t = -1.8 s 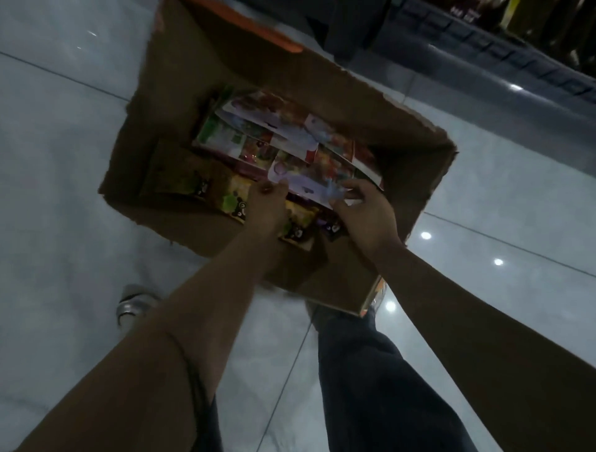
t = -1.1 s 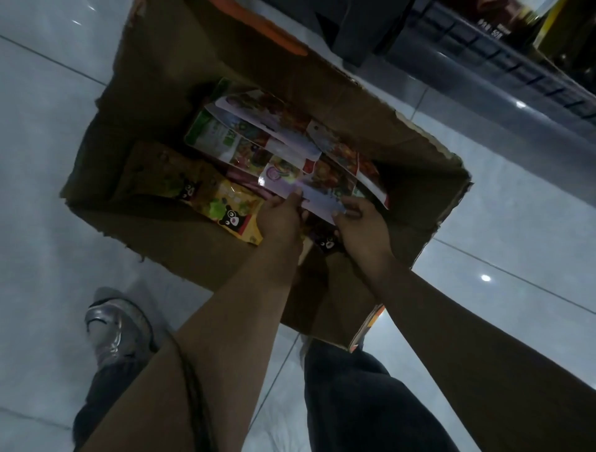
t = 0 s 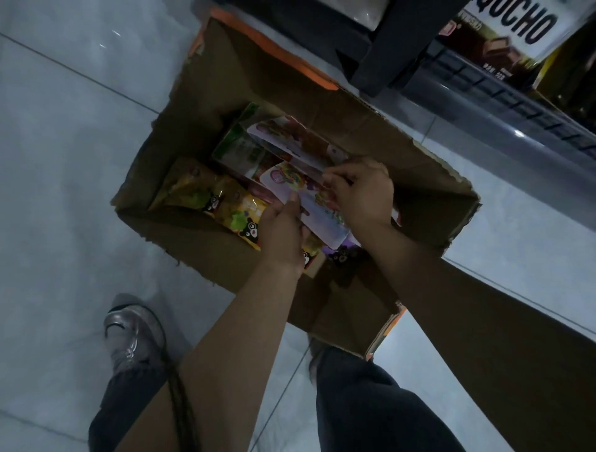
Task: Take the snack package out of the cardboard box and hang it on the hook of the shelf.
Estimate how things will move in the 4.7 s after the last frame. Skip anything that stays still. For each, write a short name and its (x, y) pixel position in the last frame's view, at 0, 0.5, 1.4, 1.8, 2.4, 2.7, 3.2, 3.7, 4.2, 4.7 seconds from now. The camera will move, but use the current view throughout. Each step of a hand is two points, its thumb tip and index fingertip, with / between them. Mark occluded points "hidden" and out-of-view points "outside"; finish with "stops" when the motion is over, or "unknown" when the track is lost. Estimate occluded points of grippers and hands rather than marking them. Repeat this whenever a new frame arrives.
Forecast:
green-label gummy pouch: (305, 200) (226, 258) hidden hidden hidden hidden hidden hidden hidden hidden
red-label gummy pouch: (321, 175) (261, 227) hidden hidden hidden hidden hidden hidden hidden hidden
left hand: (295, 194)/(306, 195) (229, 221)/(261, 231) unknown
right hand: (330, 174)/(327, 169) (296, 290)/(288, 310) unknown

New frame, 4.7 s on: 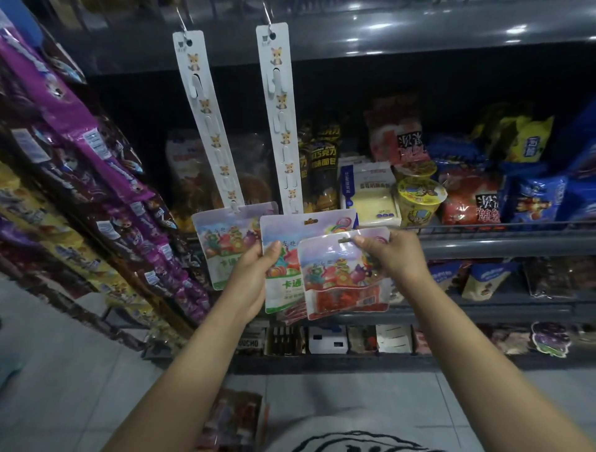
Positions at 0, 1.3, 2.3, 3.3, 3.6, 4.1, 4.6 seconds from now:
green-label gummy pouch: (291, 259) (237, 231) (208, 204) (222, 208) (212, 211) (209, 228) (183, 252)
red-label gummy pouch: (345, 274) (258, 275) (236, 246) (244, 253) (255, 257) (280, 250) (288, 243)
left hand: (281, 242)/(288, 237) (231, 246)/(228, 233) (226, 161)/(236, 181) (228, 199)/(224, 200) (228, 195)/(224, 193) (218, 201)/(210, 174) (280, 226)/(285, 199)
right hand: (351, 236)/(355, 241) (261, 232)/(263, 229) (240, 199)/(243, 203) (248, 209)/(252, 212) (268, 215)/(268, 217) (305, 205)/(293, 216) (311, 190)/(288, 188)

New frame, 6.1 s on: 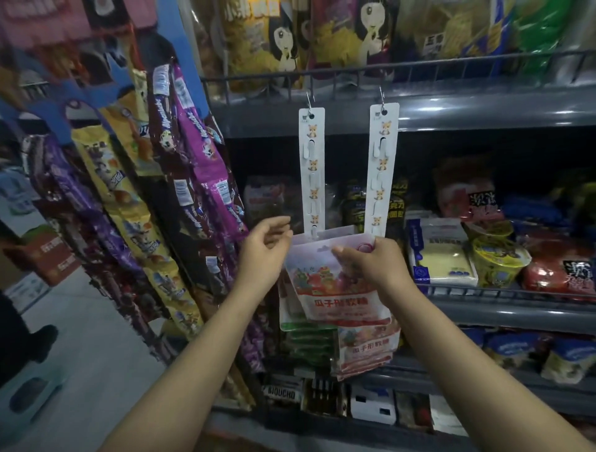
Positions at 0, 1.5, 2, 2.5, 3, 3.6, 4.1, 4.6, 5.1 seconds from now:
red-label gummy pouch: (337, 281) (323, 258) (321, 255) (329, 261) stops
left hand: (287, 230)/(290, 216) (308, 201)/(308, 210) (292, 223)/(282, 214) (291, 302)/(267, 280) (238, 436)/(242, 421) outside outside outside outside
right hand: (333, 246)/(341, 255) (321, 212)/(331, 216) (325, 236)/(360, 207) (329, 308)/(350, 265) (273, 434)/(279, 398) outside outside outside outside

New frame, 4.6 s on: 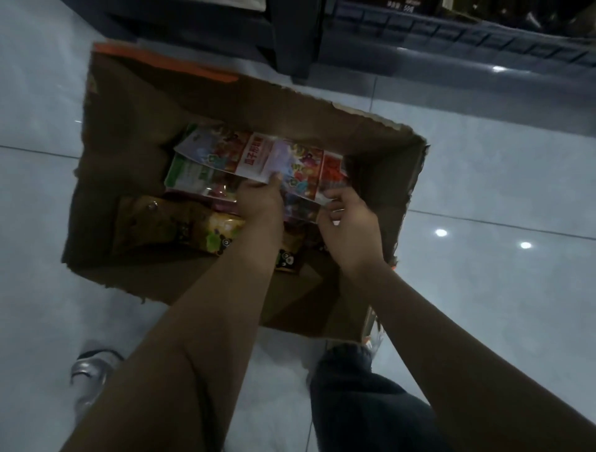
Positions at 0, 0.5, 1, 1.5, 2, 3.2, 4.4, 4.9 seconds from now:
red-label gummy pouch: (228, 151) (162, 129) hidden hidden hidden hidden hidden hidden
red-label gummy pouch: (307, 172) (315, 297) hidden hidden hidden hidden hidden hidden
left hand: (281, 173)/(273, 177) (276, 213)/(264, 261) unknown
right hand: (321, 210)/(326, 193) (371, 227)/(365, 195) unknown

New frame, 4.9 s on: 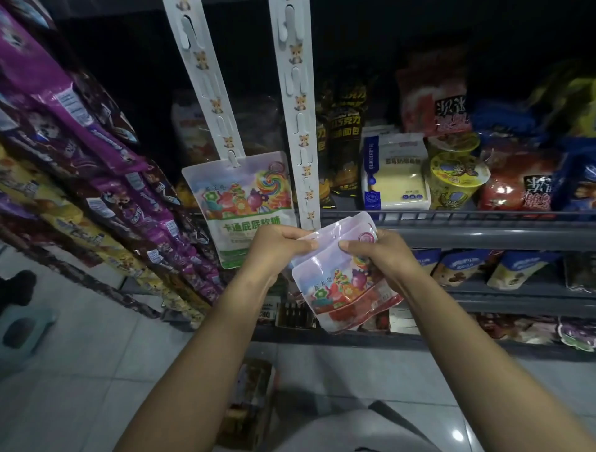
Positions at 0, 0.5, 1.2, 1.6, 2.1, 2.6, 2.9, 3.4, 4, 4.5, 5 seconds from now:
red-label gummy pouch: (331, 233) (322, 248) (335, 246) (329, 248) (329, 248) (325, 244) (325, 242) (326, 245) (329, 237) (282, 274) (282, 274)
red-label gummy pouch: (340, 242) (336, 251) (345, 254) (344, 254) (341, 252) (336, 253) (335, 251) (336, 255) (342, 247) (345, 239) (337, 224)
red-label gummy pouch: (346, 281) (356, 278) (360, 278) (357, 279) (354, 278) (346, 282) (340, 283) (342, 285) (347, 277) (351, 268) (338, 258)
left hand: (316, 245)/(317, 237) (300, 220)/(292, 207) (319, 211)/(318, 234) (319, 221)/(318, 238) (319, 222)/(310, 241) (323, 228)/(304, 248) (318, 235)/(318, 233) (315, 232)/(317, 225) (318, 228)/(317, 226) (317, 212)/(304, 238) (319, 200)/(314, 217)
right hand: (339, 243)/(344, 242) (350, 247)/(354, 246) (357, 248)/(360, 245) (354, 248)/(358, 246) (353, 249)/(358, 247) (346, 247)/(349, 246) (347, 251)/(345, 252) (348, 253)/(348, 251) (358, 249)/(362, 247) (360, 241)/(366, 243) (350, 226)/(355, 226)

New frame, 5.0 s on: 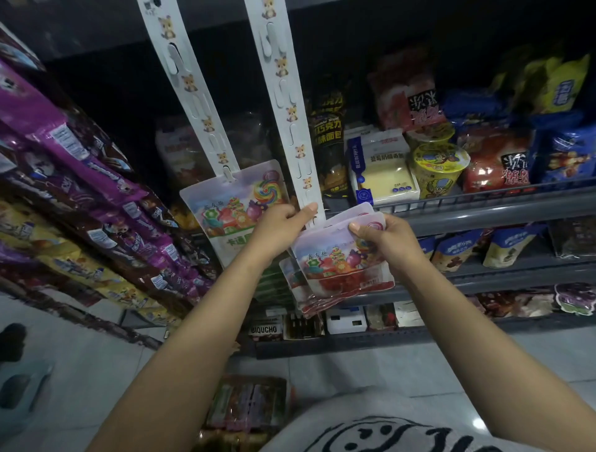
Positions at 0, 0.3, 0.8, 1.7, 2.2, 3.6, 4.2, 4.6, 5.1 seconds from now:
red-label gummy pouch: (337, 224) (331, 218) (333, 224) (315, 243) (308, 289) stops
red-label gummy pouch: (343, 256) (337, 256) (336, 259) (369, 248) (370, 233) (309, 239) (317, 243) (333, 259) (320, 220)
left hand: (316, 202)/(313, 220) (317, 206)/(305, 234) (316, 217)/(313, 218) (312, 212)/(309, 210) (306, 203)/(309, 194) (280, 197)/(298, 200) (287, 208)/(291, 205) (287, 213)/(290, 209) (296, 159)/(296, 193)
right hand: (350, 224)/(354, 223) (344, 218)/(346, 215) (343, 227)/(346, 225) (373, 220)/(376, 219) (383, 196)/(383, 198) (346, 193)/(342, 177) (326, 213)/(329, 210) (323, 223)/(325, 224) (315, 181)/(319, 186)

